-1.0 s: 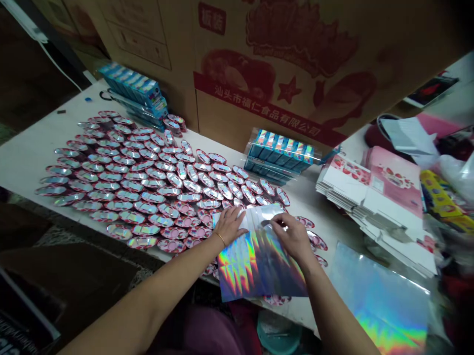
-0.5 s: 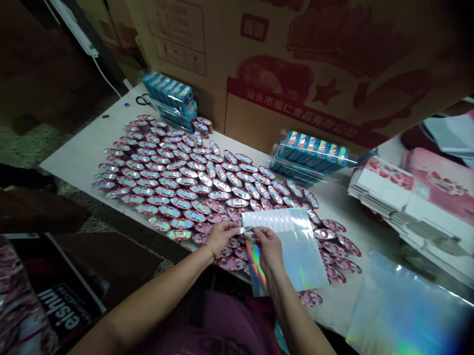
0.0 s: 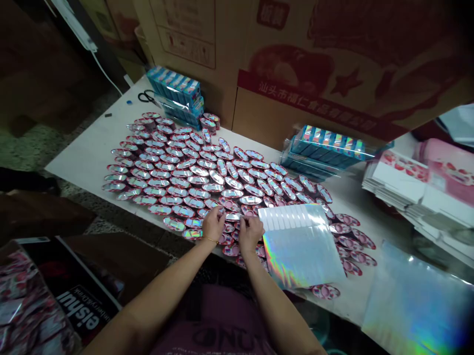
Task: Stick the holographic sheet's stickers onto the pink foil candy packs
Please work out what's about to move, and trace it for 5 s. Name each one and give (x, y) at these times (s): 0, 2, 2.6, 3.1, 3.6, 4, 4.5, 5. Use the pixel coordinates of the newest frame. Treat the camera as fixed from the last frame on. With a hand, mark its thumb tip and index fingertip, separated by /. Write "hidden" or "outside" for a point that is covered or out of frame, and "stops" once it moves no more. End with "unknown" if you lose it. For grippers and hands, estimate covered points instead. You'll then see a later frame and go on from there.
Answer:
holographic sticker strip: hidden hidden (241, 207) (227, 204) (228, 203) (231, 203) hidden hidden

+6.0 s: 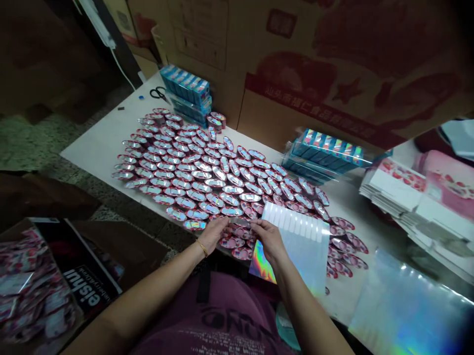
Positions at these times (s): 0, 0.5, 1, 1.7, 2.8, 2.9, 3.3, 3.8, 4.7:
holographic sticker strip: (240, 222) (222, 226) (221, 221) (219, 220) hidden hidden hidden hidden hidden
left hand: (230, 218)/(234, 221) (213, 220)/(216, 221) (210, 216)/(213, 217) (212, 217)/(214, 209) (287, 247)/(296, 229) (287, 247)/(295, 229) (288, 247)/(295, 229) (288, 247)/(294, 228) (246, 216)/(254, 223)
right hand: (251, 224)/(251, 223) (230, 226)/(230, 228) (229, 223)/(229, 224) (229, 221)/(228, 222) (328, 229)/(323, 222) (331, 230)/(325, 223) (328, 225)/(324, 220) (329, 227)/(322, 221) (276, 235)/(275, 239)

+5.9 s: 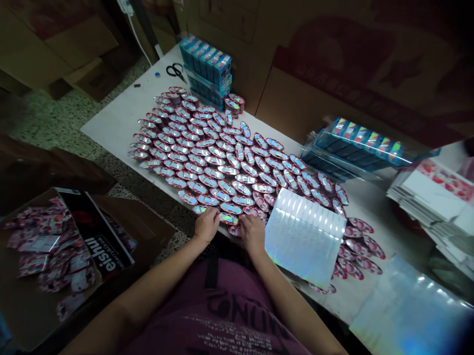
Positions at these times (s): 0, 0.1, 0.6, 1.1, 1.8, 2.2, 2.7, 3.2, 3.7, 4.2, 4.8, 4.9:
holographic sticker sheet: (305, 237) (305, 237) (305, 235) (324, 248) (349, 268) (322, 263) (339, 282) (369, 267) (374, 270) stops
holographic sticker strip: hidden hidden hidden hidden hidden hidden hidden hidden hidden (286, 213) (262, 200) (262, 200)
left hand: (220, 216)/(221, 213) (220, 221)/(225, 214) (276, 210)/(276, 198) (288, 212)/(288, 201) (290, 215)/(289, 215) (275, 200)/(272, 200) (284, 225)/(277, 232) (316, 235)/(309, 239) (301, 231)/(302, 237) (270, 200)/(273, 209) (259, 192)/(256, 194) (259, 192)/(256, 194)
right hand: (241, 223)/(239, 218) (240, 228)/(234, 219) (347, 236)/(353, 232) (370, 249)/(367, 243) (354, 263)/(363, 235) (304, 234)/(293, 231) (376, 269)/(363, 264) (324, 233)/(317, 224) (320, 251)/(312, 247) (298, 217)/(294, 220) (272, 206)/(269, 209) (273, 206)/(269, 209)

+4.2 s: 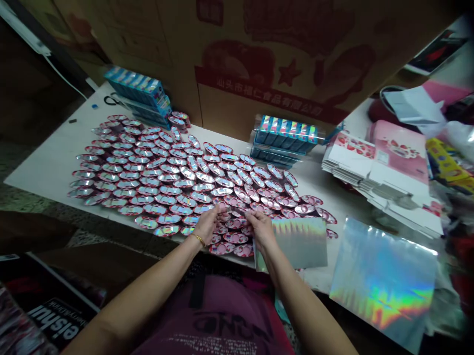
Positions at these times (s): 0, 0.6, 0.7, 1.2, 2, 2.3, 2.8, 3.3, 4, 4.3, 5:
holographic sticker sheet: (292, 244) (292, 244) (292, 244) (292, 244) (339, 263) (345, 262) (333, 267) (325, 241) (293, 247) stops
holographic sticker strip: (236, 211) (220, 205) (221, 205) hidden hidden hidden hidden hidden hidden hidden hidden
holographic sticker strip: hidden hidden hidden hidden hidden hidden hidden hidden (243, 205) (234, 202) hidden
left hand: (218, 204)/(227, 211) (215, 198)/(215, 201) (215, 198)/(215, 200) (231, 205)/(230, 199) (299, 273)/(304, 246) (297, 228)/(296, 233) (307, 247)/(305, 251) (292, 221)/(291, 220) (232, 199)/(237, 203) (228, 199)/(228, 196) (248, 205)/(248, 198)
right hand: (246, 212)/(245, 215) (229, 208)/(228, 212) (230, 208)/(229, 211) (252, 218)/(248, 213) (320, 254)/(317, 248) (307, 214)/(312, 222) (333, 213)/(325, 216) (290, 225)/(283, 215) (256, 205)/(253, 207) (244, 203)/(242, 204) (259, 210)/(255, 202)

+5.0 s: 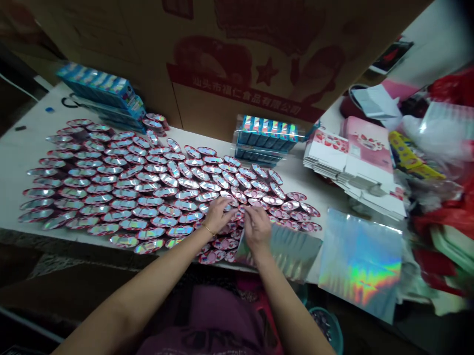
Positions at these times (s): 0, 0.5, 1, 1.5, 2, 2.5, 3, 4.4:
holographic sticker sheet: (281, 250) (279, 249) (275, 251) (275, 251) (275, 251) (278, 258) (280, 249) (272, 240)
holographic sticker strip: hidden hidden (250, 204) (229, 200) (231, 200) hidden hidden hidden
left hand: (236, 210)/(235, 203) (259, 217)/(253, 223) (232, 196)/(240, 202) (224, 194)/(225, 190) (222, 191)/(225, 185) (260, 236)/(257, 227) (258, 224)/(255, 226) (233, 187)/(231, 190)
right hand: (248, 215)/(243, 207) (272, 227)/(266, 222) (263, 207)/(263, 212) (239, 204)/(237, 208) (240, 203)/(239, 201) (272, 217)/(268, 211) (271, 231)/(264, 226) (248, 197)/(247, 205)

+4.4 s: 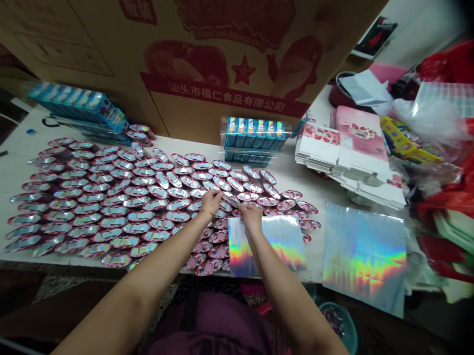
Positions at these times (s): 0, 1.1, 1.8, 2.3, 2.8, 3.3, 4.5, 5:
holographic sticker sheet: (267, 245) (269, 251) (275, 246) (279, 247) stops
holographic sticker strip: hidden hidden hidden (262, 206) (250, 198) (248, 196) hidden hidden
holographic sticker strip: hidden hidden hidden hidden hidden hidden (266, 212) (256, 205)
left hand: (224, 192)/(223, 195) (258, 228)/(251, 227) (255, 220)/(245, 225) (248, 200)/(252, 203) (243, 196)/(242, 200) (239, 194)/(236, 192) (252, 210)/(254, 210) (250, 204)/(247, 206)
right hand: (240, 202)/(239, 210) (270, 220)/(266, 216) (264, 231)/(260, 229) (275, 210)/(275, 213) (261, 196)/(260, 199) (260, 193)/(260, 190) (281, 208)/(279, 212) (269, 206)/(266, 207)

